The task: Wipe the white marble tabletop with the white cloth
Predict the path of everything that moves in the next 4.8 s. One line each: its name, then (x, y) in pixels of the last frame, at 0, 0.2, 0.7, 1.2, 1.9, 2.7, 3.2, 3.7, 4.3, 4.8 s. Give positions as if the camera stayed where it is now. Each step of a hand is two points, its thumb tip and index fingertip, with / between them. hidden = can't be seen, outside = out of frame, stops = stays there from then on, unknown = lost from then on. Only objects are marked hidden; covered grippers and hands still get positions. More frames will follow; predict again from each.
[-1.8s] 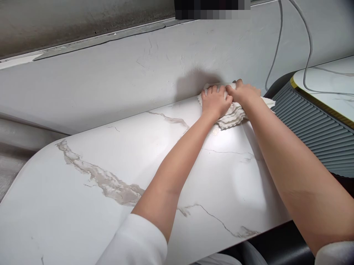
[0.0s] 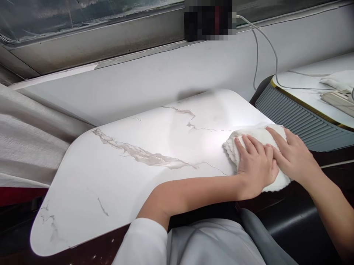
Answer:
white cloth: (261, 156) (251, 162) (247, 158) (216, 120) (205, 108) (191, 114) (208, 138) (222, 163) (197, 166) (177, 134)
left hand: (273, 157)/(262, 142) (264, 164)/(253, 149) (243, 152)/(234, 139) (213, 113)/(209, 107) (201, 99)/(199, 97) (186, 106)/(184, 102) (206, 132)/(203, 117) (219, 161)/(212, 143) (192, 157)/(191, 142) (171, 122)/(173, 115)
right hand: (268, 147)/(265, 130) (258, 151)/(257, 133) (239, 139)/(238, 127) (213, 106)/(214, 101) (203, 95)/(207, 91) (189, 102)/(192, 98) (205, 122)/(207, 115) (216, 149)/(219, 131) (194, 161)/(189, 142) (175, 125)/(174, 115)

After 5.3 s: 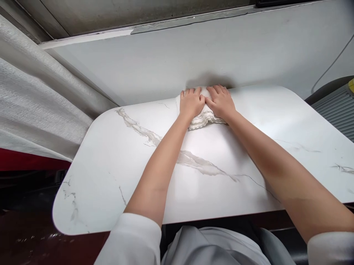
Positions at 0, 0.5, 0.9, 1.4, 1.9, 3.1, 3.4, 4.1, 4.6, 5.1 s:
white cloth: (204, 107) (196, 106) (189, 110) (193, 126) (201, 170) (169, 123) (167, 114) (150, 113) (147, 127) (134, 187)
left hand: (200, 95)/(201, 92) (191, 94)/(192, 92) (185, 98)/(187, 94) (191, 114)/(192, 106) (192, 156)/(195, 140) (161, 109)/(165, 104) (160, 101)/(165, 97) (143, 100)/(148, 97) (139, 115)/(145, 109) (126, 168)/(137, 152)
right hand: (206, 96)/(206, 89) (197, 96)/(198, 90) (192, 100)/(193, 93) (197, 117)/(198, 105) (197, 165)/(196, 142) (172, 110)/(171, 106) (171, 102)/(172, 100) (153, 102)/(155, 97) (147, 119)/(149, 108) (128, 190)/(127, 164)

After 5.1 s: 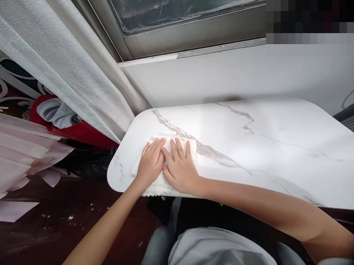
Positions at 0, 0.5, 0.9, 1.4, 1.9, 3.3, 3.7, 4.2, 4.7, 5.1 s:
white cloth: (165, 165) (150, 165) (162, 135) (167, 116) (152, 117) (134, 160) (129, 175) (132, 165) (145, 132) (150, 121)
left hand: (161, 150)/(168, 141) (145, 151)/(152, 143) (159, 123)/(163, 119) (161, 106)/(164, 105) (149, 106)/(153, 105) (130, 147)/(131, 140) (124, 161)/(126, 151) (129, 153)/(132, 145) (142, 124)/(144, 120) (147, 112)/(149, 110)
right hand: (163, 165)/(162, 147) (143, 169)/(143, 150) (160, 131)/(162, 120) (169, 110)/(172, 104) (155, 110)/(159, 105) (133, 158)/(136, 144) (126, 179)/(127, 161) (131, 159)/(134, 147) (147, 126)/(147, 121) (152, 114)/(152, 111)

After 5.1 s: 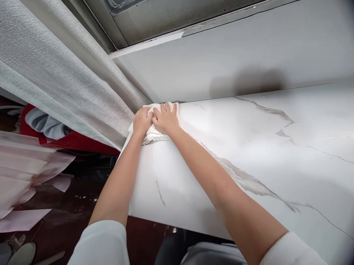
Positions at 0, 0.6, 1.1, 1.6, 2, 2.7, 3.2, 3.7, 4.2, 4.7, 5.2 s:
white cloth: (154, 123) (165, 118) (163, 142) (158, 193) (171, 203) (174, 142) (178, 117) (189, 113) (190, 132) (194, 181) (224, 199)
left hand: (150, 113)/(152, 109) (160, 108)/(162, 104) (158, 131)/(159, 124) (151, 180)/(150, 164) (167, 188)/(167, 168) (170, 128)/(173, 122) (174, 106)/(177, 102) (186, 101)/(188, 98) (189, 119)/(190, 112) (191, 166)/(189, 150) (221, 183)/(216, 161)
right hand: (154, 116)/(155, 111) (166, 112)/(165, 106) (162, 136)/(163, 125) (155, 190)/(154, 168) (173, 200)/(169, 175) (175, 134)/(172, 126) (180, 110)/(176, 105) (192, 106)/(188, 100) (194, 125)/(191, 115) (198, 175)/(193, 156) (229, 195)/(218, 169)

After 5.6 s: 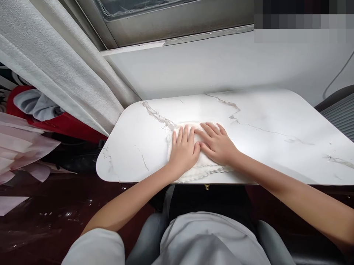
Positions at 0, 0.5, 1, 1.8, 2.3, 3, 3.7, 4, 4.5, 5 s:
white cloth: (198, 152) (192, 121) (191, 106) (210, 109) (218, 144) (255, 163) (227, 109) (227, 104) (241, 103) (254, 112)
left hand: (197, 141)/(193, 128) (187, 111)/(189, 105) (189, 97)/(191, 93) (208, 100)/(208, 95) (217, 135)/(214, 122) (264, 160)/(260, 139) (227, 102)/(226, 96) (224, 91)/(223, 91) (241, 90)/(234, 90) (256, 104)/(252, 96)
right hand: (200, 141)/(194, 130) (191, 111)/(190, 107) (194, 95)/(190, 94) (214, 99)/(209, 96) (222, 133)/(215, 124) (264, 150)/(254, 136) (233, 98)/(226, 96) (231, 93)/(226, 91) (245, 90)/(239, 87) (260, 102)/(252, 97)

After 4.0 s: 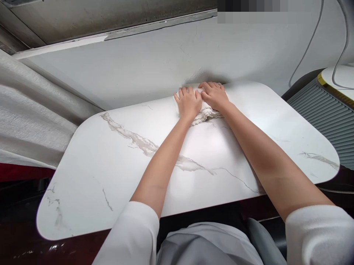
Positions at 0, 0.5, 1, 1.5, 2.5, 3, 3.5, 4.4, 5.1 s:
white cloth: (202, 105) (216, 102) (230, 111) (262, 157) (293, 143) (259, 107) (244, 96) (278, 127) (284, 172)
left hand: (196, 91)/(195, 90) (213, 89)/(207, 88) (230, 103)/(226, 93) (266, 147)/(253, 133) (302, 131)/(293, 118) (262, 95)/(261, 89) (248, 83)/(244, 80) (281, 114)/(273, 105) (298, 166)/(287, 144)
right hand: (204, 92)/(199, 90) (217, 88)/(212, 84) (234, 100)/(226, 95) (265, 142)/(249, 130) (299, 126)/(283, 116) (263, 92)/(255, 88) (247, 83)/(244, 76) (282, 112)/(276, 100) (301, 162)/(295, 137)

